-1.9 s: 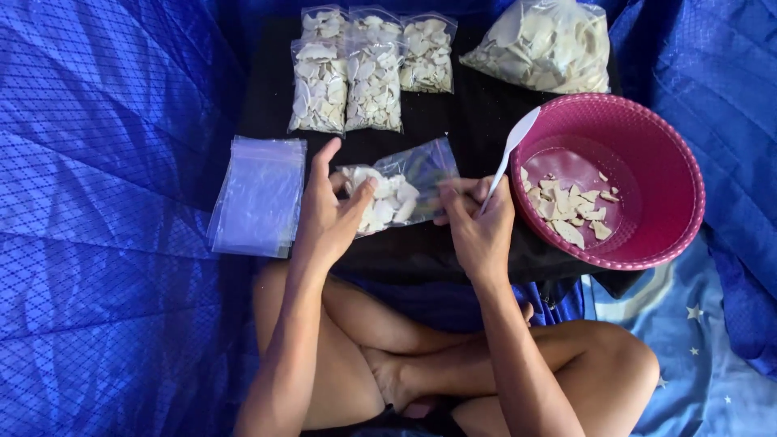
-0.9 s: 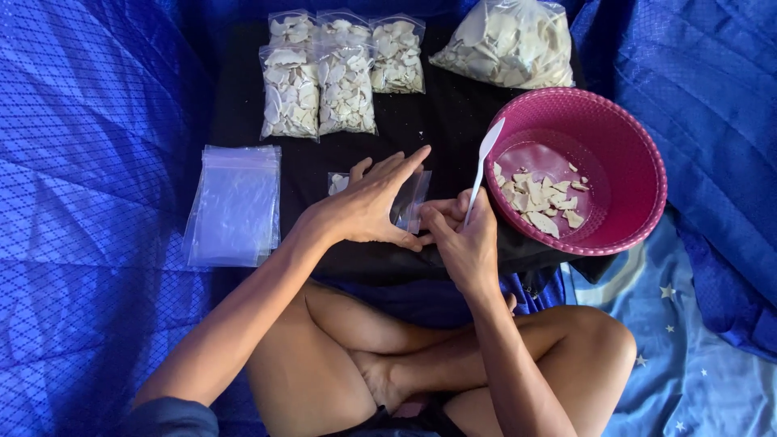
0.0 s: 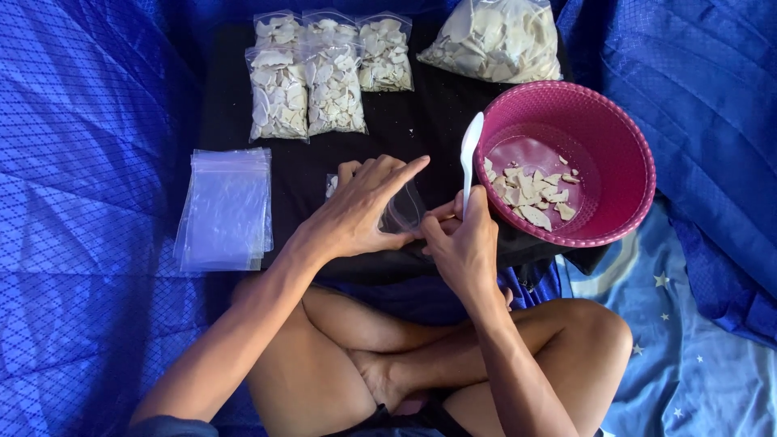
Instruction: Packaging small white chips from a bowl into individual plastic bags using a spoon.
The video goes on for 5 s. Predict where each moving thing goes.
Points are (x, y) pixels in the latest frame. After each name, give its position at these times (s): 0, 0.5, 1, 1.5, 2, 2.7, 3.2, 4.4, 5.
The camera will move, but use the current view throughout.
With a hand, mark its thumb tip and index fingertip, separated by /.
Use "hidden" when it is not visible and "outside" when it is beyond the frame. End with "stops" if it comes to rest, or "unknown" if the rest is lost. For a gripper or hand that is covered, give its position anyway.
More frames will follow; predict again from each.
white plastic spoon: (467, 164) (580, 162) (531, 181) (526, 172) (442, 189) (392, 102) (476, 54) (473, 43) (504, 66)
clear zip bag partly filled with chips: (396, 210) (409, 210) (413, 211) (404, 200) (407, 200) (366, 178) (393, 158) (403, 165) (405, 172)
left hand: (409, 241)/(426, 155) (419, 242)/(433, 170) (426, 236)/(438, 196) (419, 228)/(421, 138) (421, 228)/(422, 140) (367, 212)/(357, 145) (392, 199)/(372, 151) (343, 201)/(386, 176) (346, 182)/(333, 155)
right hand: (431, 219)/(455, 211) (601, 185)/(596, 178) (549, 186)/(540, 190) (559, 176)/(544, 186) (464, 186)/(463, 195) (402, 162)/(409, 146) (427, 113)/(462, 116) (440, 106)/(452, 90) (466, 120)/(468, 117)

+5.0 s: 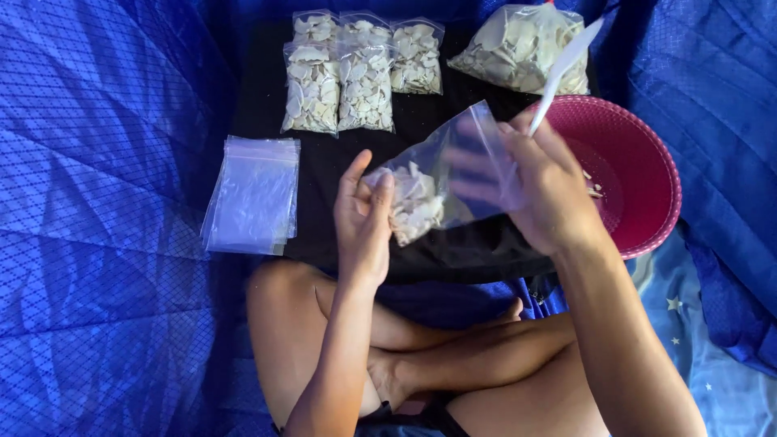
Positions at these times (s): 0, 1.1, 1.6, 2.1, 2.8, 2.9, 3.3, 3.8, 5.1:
white plastic spoon: (552, 85) (494, 124) (542, 128) (492, 139) (532, 127) (541, 127) (525, 131) (619, 184) (601, 199)
clear zip bag partly filled with chips: (443, 178) (422, 192) (446, 196) (451, 195) (460, 207) (459, 205) (466, 189) (471, 160) (495, 201)
left hand: (385, 183)/(372, 158) (411, 213)/(386, 144) (453, 222)/(448, 153) (468, 228)/(445, 139) (447, 249)/(456, 181) (444, 252)/(452, 181) (495, 214)/(502, 141) (497, 173)/(482, 125) (507, 224)/(513, 157)
right hand: (509, 134)/(511, 130) (441, 177)/(482, 171) (488, 178)/(501, 171) (472, 187)/(489, 176) (488, 190)/(502, 151) (490, 185)/(504, 114) (471, 170)/(510, 157) (581, 216)/(601, 227) (635, 220)/(610, 207)

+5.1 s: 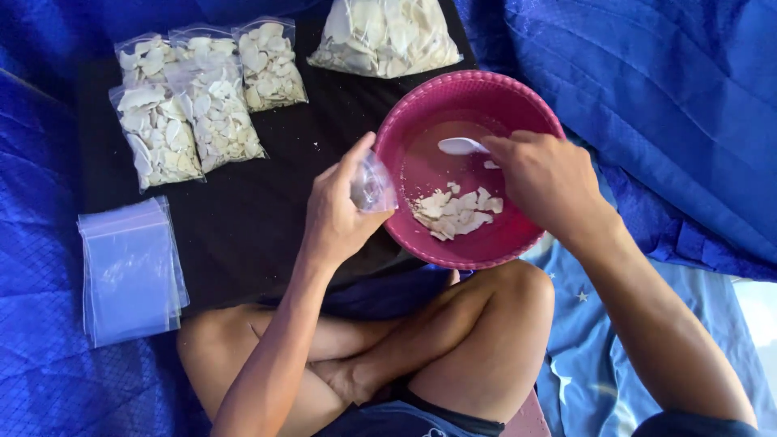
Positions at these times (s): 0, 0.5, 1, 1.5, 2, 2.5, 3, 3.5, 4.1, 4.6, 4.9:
white plastic spoon: (482, 148) (442, 207) (444, 195) (400, 152) (439, 176) (439, 162) (454, 125) (480, 161) (434, 198) (434, 170) (392, 160)
clear zip bag partly filled with chips: (371, 186) (364, 174) (356, 177) (352, 175) (355, 175) (353, 179) (347, 178) (357, 188) (354, 194) stops
left hand: (391, 205)/(374, 135) (394, 188)/(359, 125) (387, 188)/(350, 126) (396, 187)/(332, 121) (393, 188)/(346, 136) (392, 192)/(341, 139) (385, 190)/(334, 136) (385, 198)/(349, 142) (385, 197)/(344, 149) (386, 201)/(336, 149) (384, 201)/(331, 146)
right hand: (516, 162)/(493, 154) (467, 201)/(451, 201) (461, 191)/(449, 194) (410, 162)/(412, 170) (451, 172)/(444, 176) (461, 165)/(449, 162) (475, 133)/(466, 122) (497, 164)/(495, 168) (451, 201)/(444, 200) (456, 178)/(445, 172) (415, 183)/(391, 157)

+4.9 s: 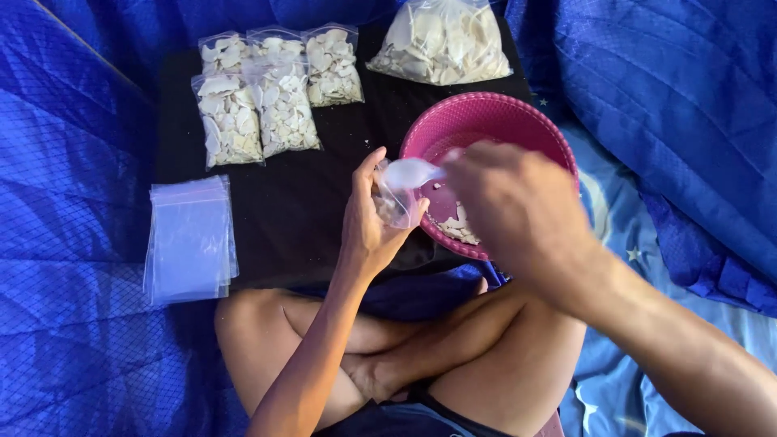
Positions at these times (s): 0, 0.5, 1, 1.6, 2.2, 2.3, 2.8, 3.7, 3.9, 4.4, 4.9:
white plastic spoon: (435, 172) (476, 191) (463, 177) stops
clear zip bag partly filled with chips: (395, 198) (343, 208) (313, 171) (308, 202) (303, 199) (300, 197) (300, 203) (283, 188) (294, 179) (291, 155) (295, 180)
left hand: (424, 209)/(383, 153) (330, 181)/(383, 145) (296, 209)/(309, 197) (271, 196)/(258, 196) (267, 203)/(230, 185) (270, 205)/(231, 185) (266, 208)/(223, 183) (312, 207)/(303, 205) (313, 199)/(297, 198) (316, 192)/(302, 174) (319, 202)/(313, 189)
right hand: (463, 190)/(442, 165) (434, 204)/(439, 165) (320, 195)/(327, 173) (340, 180)/(342, 187) (340, 179)/(340, 190) (339, 180)/(338, 191) (341, 176)/(341, 189) (328, 165)/(327, 148) (321, 197)/(319, 180) (326, 189)/(330, 165) (327, 205)/(323, 186)

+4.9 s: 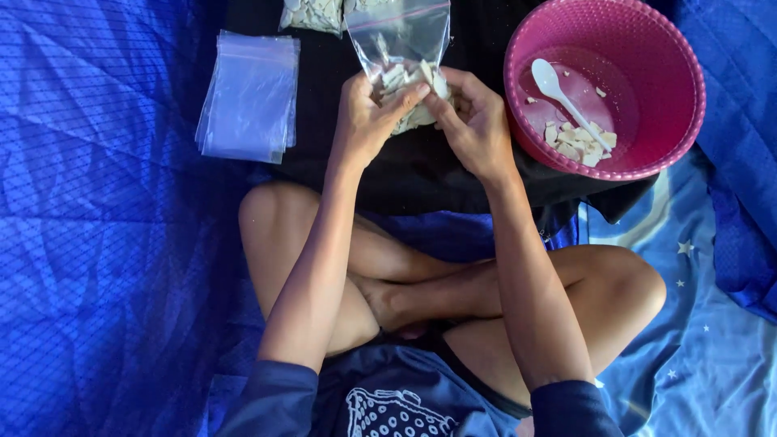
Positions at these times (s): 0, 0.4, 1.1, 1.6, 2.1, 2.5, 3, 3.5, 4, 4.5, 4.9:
white plastic spoon: (568, 104) (568, 104) (568, 104) (568, 104) (568, 104) (568, 104) (568, 104) (568, 104) (568, 104) (582, 116) (646, 90)
clear zip bag partly filled with chips: (403, 61) (402, 90) (429, 80) (433, 83) (412, 85) (415, 85) (408, 102) (411, 112) (437, 116) (487, 119) (508, 154)
left hand: (424, 90)/(417, 77) (419, 86)/(411, 85) (447, 112)/(434, 85) (432, 90)/(434, 102) (391, 74)/(425, 89) (376, 65)/(374, 71) (377, 74)/(354, 50) (375, 84)/(357, 51) (429, 156)/(432, 58) (490, 156)/(515, 54) (522, 178)/(540, 132)
right hand: (427, 98)/(427, 78) (437, 93)/(426, 86) (441, 113)/(441, 100) (461, 105)/(452, 97) (441, 77)/(425, 46) (493, 85)/(474, 75) (463, 118)/(452, 99) (465, 131)/(451, 99) (477, 132)/(465, 96) (617, 117)/(613, 104) (677, 108)/(667, 104)

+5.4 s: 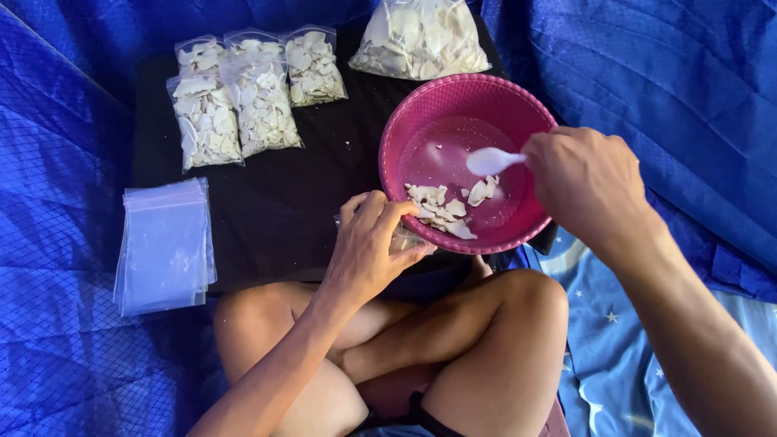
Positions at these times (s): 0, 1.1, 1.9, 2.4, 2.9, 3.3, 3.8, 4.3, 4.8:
white plastic spoon: (517, 158) (403, 200) (444, 189) (424, 178) (442, 174) (433, 175) (452, 161) (427, 190) (427, 190)
clear zip bag partly filled with chips: (402, 238) (354, 223) (363, 223) (358, 219) (357, 219) (358, 216) (353, 220) (311, 193) (285, 219)
left hand: (429, 251)/(415, 214) (388, 244)/(333, 166) (396, 238)/(370, 166) (396, 237)/(347, 156) (395, 236)/(349, 155) (395, 235)/(347, 153) (389, 233)/(336, 155) (350, 195)/(263, 126) (264, 230)/(277, 233)
right hand: (540, 167)/(539, 161) (422, 210)/(411, 190) (465, 193)/(456, 192) (456, 188)/(443, 179) (461, 179)/(452, 177) (465, 184)/(452, 176) (475, 174)/(468, 159) (317, 250)/(323, 213) (319, 212)/(351, 156)

